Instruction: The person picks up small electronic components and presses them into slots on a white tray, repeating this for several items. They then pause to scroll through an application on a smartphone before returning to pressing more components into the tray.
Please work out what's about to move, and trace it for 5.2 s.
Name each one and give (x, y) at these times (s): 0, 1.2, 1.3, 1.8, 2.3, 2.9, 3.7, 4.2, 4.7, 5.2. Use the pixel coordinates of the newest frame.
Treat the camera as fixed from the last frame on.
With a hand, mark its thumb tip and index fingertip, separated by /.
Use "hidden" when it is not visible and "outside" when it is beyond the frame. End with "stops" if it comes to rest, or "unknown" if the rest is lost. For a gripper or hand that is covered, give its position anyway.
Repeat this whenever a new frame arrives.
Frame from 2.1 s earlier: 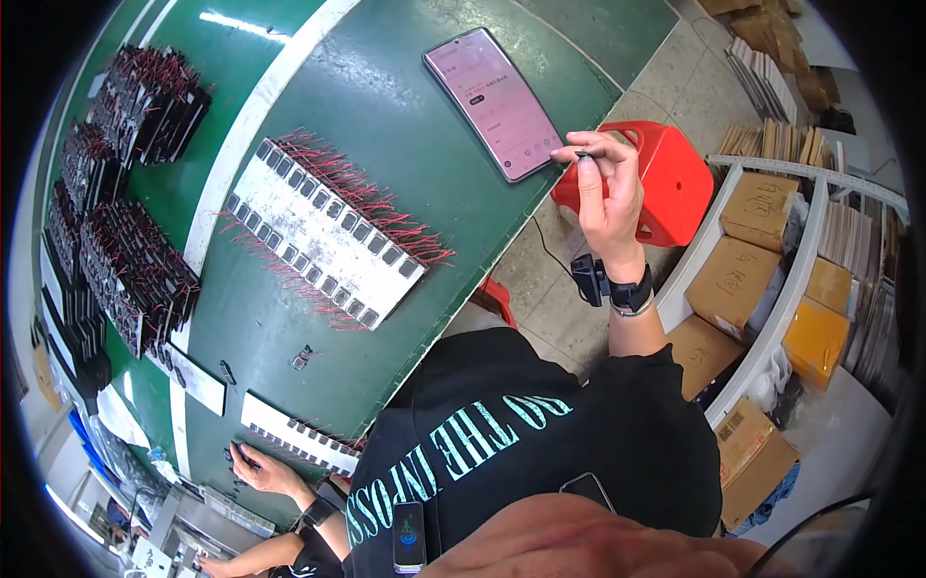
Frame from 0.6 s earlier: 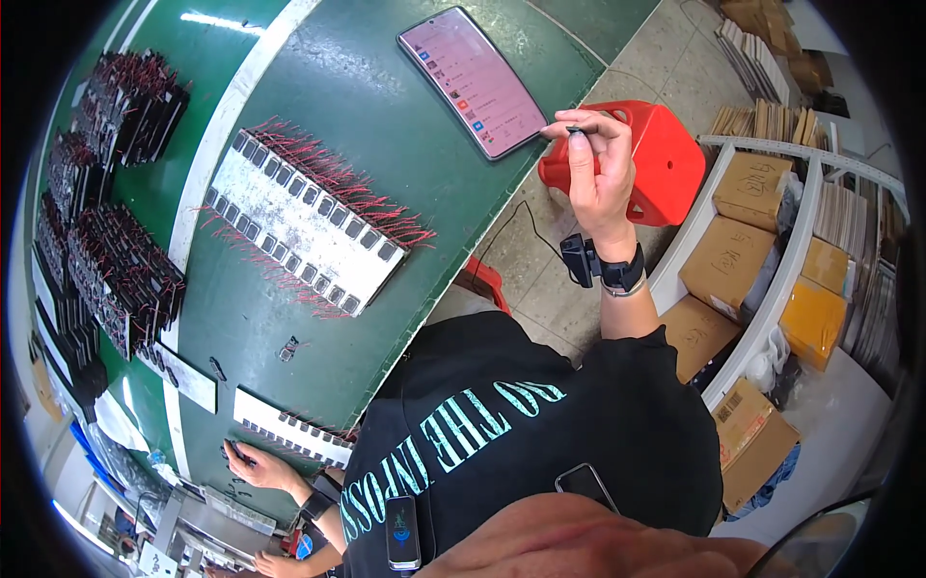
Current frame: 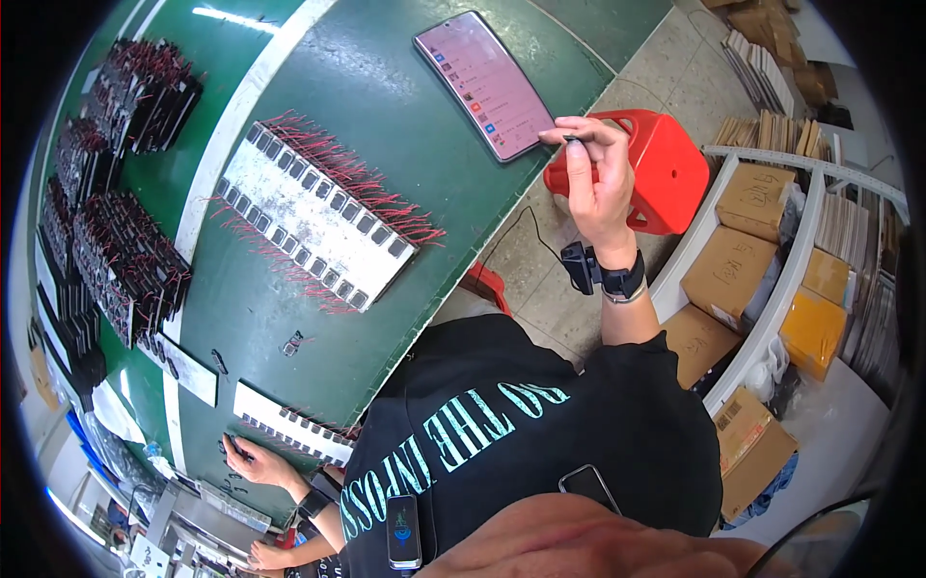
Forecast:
small black electronic component: (236, 447) (236, 451) (237, 450) (232, 452) (238, 420) (257, 443) (266, 449) (277, 448) (270, 434) (235, 383)
small black pad: (572, 137) (548, 122) (527, 116) (564, 114) (295, 351) (257, 428) (269, 436) hidden hidden hidden
left hand: (236, 441)/(223, 437) (235, 442)/(221, 439) (235, 442)/(221, 438) (227, 447)/(213, 446) (252, 418)/(227, 391) (272, 441)/(247, 407) (277, 447)/(238, 410) (283, 441)/(237, 414) (275, 428)/(269, 415) (241, 385)/(233, 368)
right hand: (570, 144)/(572, 131) (549, 123)/(551, 109) (532, 115)/(534, 100) (566, 125)/(561, 109) (300, 347)/(280, 339) (258, 429)/(249, 415) (267, 437)/(260, 424) (280, 440)/(273, 429) (280, 424)/(264, 420) (279, 348)/(268, 341)

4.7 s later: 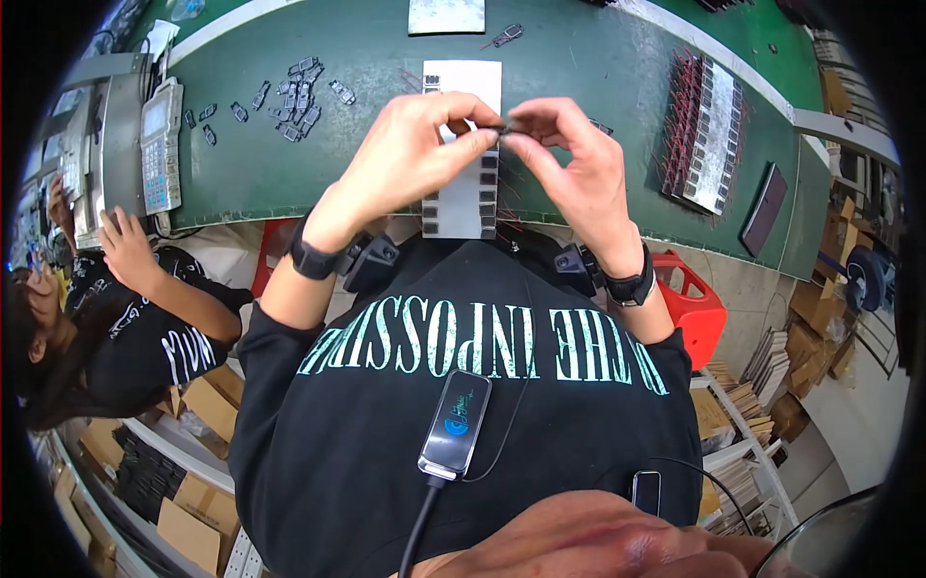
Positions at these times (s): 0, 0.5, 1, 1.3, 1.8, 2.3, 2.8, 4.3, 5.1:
small black electronic component: (501, 129) (486, 63) stops
small black electronic component: (508, 35) (508, 35) (508, 35) (508, 35) (522, 31) (483, 88) (484, 81) hidden (469, 80)
small black electronic component: (602, 129) (602, 129) (602, 129) (592, 125) (592, 131) (584, 128) (570, 124) (476, 99) (467, 95)
left hand: (482, 132)/(486, 118) (472, 70)/(476, 55) (470, 77)/(478, 57) (460, 35)/(463, 21) (518, 26)/(507, 21) (475, 94)/(467, 79) (470, 92)/(468, 77) (453, 103)/(457, 84) (303, 135)/(287, 120)
right hand: (519, 139)/(516, 116) (604, 123)/(606, 110) (627, 108)/(624, 94) (609, 130)/(608, 117) (597, 139)/(607, 135) (593, 138)/(600, 132) (583, 133)/(585, 123) (481, 82)/(480, 71) (735, 218)/(783, 250)

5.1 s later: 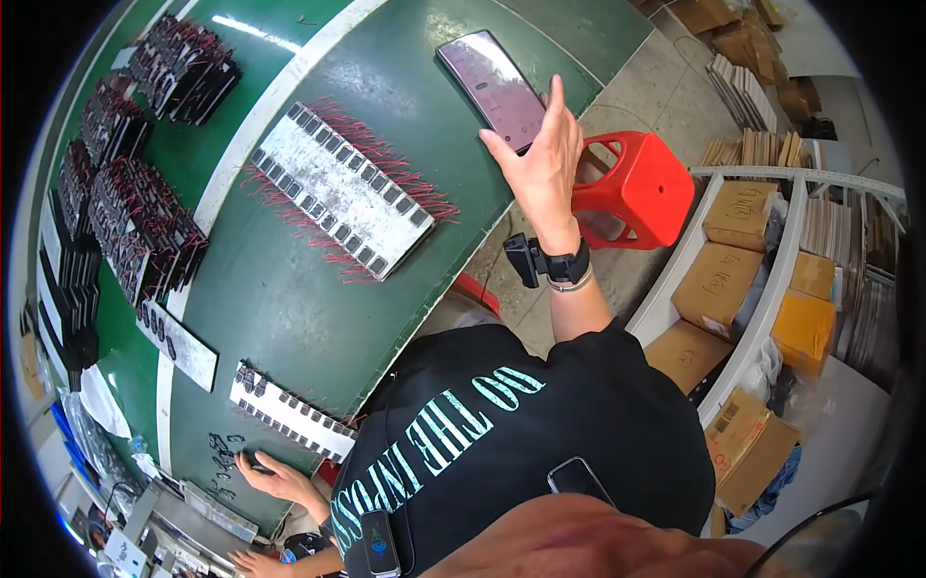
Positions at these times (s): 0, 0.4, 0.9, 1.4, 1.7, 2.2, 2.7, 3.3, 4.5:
smartphone: (493, 91) (501, 126) (497, 140) (485, 139) stops
right hand: (490, 134)/(559, 81) (498, 180)/(572, 128) (495, 198)/(572, 146) (517, 172)/(575, 118) (490, 123)/(498, 81) (489, 120)/(503, 88) (523, 113)/(531, 88) (486, 203)/(554, 116) (491, 192)/(547, 113)

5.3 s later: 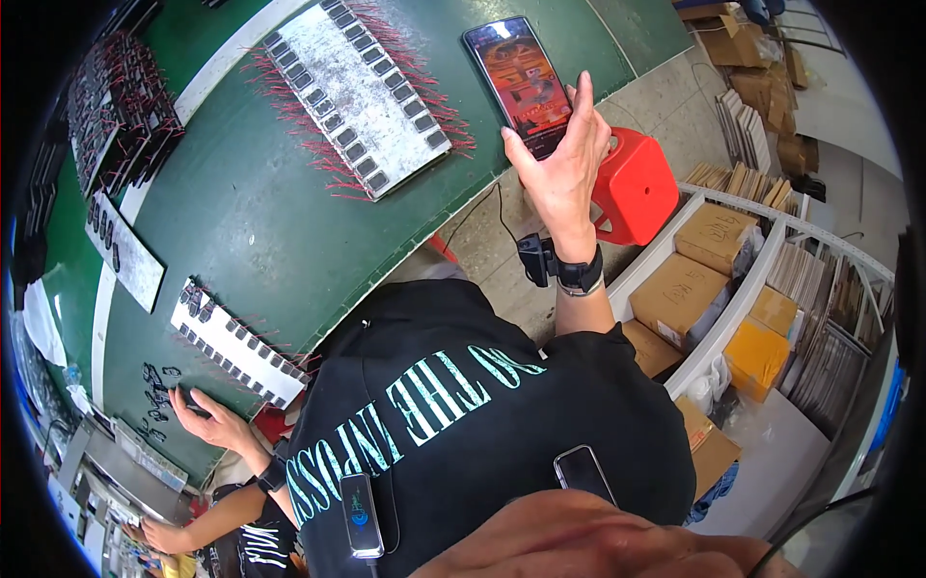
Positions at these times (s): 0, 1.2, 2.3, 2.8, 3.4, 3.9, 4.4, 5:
smartphone: (521, 85) (531, 56) (431, 125) stops
small black electronic component: hidden hidden (174, 359) (176, 355) (196, 332) (202, 331) (201, 330) (177, 394)
small black pad: hidden hidden hidden hidden hidden hidden (202, 320) (204, 363)
left hand: (191, 391)/(173, 390) (198, 387)/(182, 376) (180, 359)/(173, 366) (183, 359)/(169, 360) (207, 339)/(189, 319) (209, 342)/(198, 324) (195, 345)/(189, 328) (194, 374)/(194, 367)
right hand: (507, 138)/(589, 78) (540, 79)/(597, 51) (243, 306)/(236, 302) (243, 307)/(233, 300) (201, 326)/(188, 316) (208, 324)/(202, 312) (202, 317)/(199, 308) (205, 358)/(197, 346)

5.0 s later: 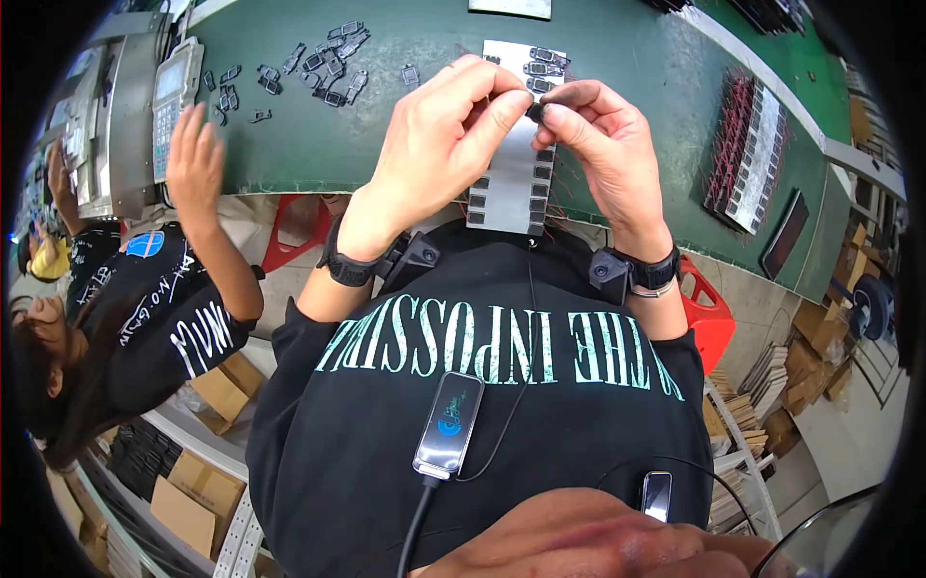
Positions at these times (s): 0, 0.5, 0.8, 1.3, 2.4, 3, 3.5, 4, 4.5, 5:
small black pad: (535, 111) (519, 116) (529, 108) (533, 107) (529, 116) (520, 119) (518, 121) (516, 135) (562, 116) (559, 117)
left hand: (511, 101)/(509, 96) (506, 110)/(501, 111) (503, 108)/(497, 111) (510, 118)/(513, 104) (504, 125)/(509, 113) (500, 127)/(505, 117) (498, 132)/(501, 120) (498, 129)/(497, 124) (387, 94)/(387, 84) (401, 91)/(403, 69)
right hand: (551, 112)/(541, 93) (531, 118)/(524, 102) (542, 108)/(532, 97) (546, 110)/(541, 94) (539, 115)/(532, 101) (532, 122)/(528, 106) (530, 126)/(527, 110) (527, 129)/(518, 124) (568, 114)/(556, 105) (572, 116)/(560, 99)

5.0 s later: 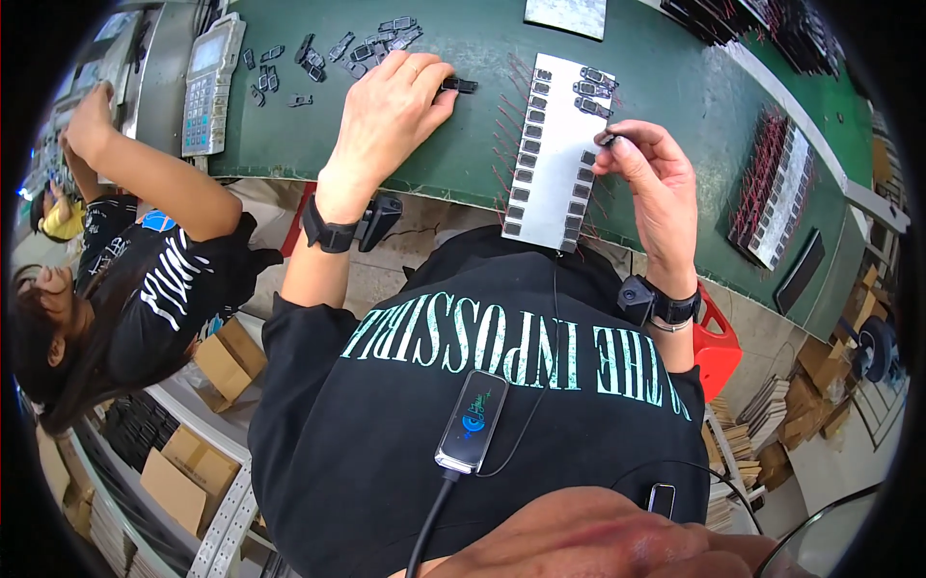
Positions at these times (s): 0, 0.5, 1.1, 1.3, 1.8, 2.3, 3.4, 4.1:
small black electronic component: (459, 85) (561, 105) (569, 119) (572, 122) (576, 129) (590, 126) stops
small black electronic component: hidden hidden hidden hidden hidden hidden (422, 33) (600, 148)
small black pad: (605, 139) (571, 111) hidden hidden hidden hidden hidden hidden
left hand: (449, 92)/(454, 71) (548, 118)/(556, 87) (551, 128)/(561, 99) (554, 131)/(564, 103) (541, 133)/(544, 114) (489, 116)/(485, 101) (418, 54)/(420, 43) (560, 157)/(576, 148)
right hand: (618, 139)/(607, 121) (580, 118)/(577, 100) (585, 123)/(581, 101) (580, 126)/(582, 100) (593, 136)/(595, 127) (612, 161)/(609, 146) (618, 162)/(622, 141) (632, 157)/(612, 140)

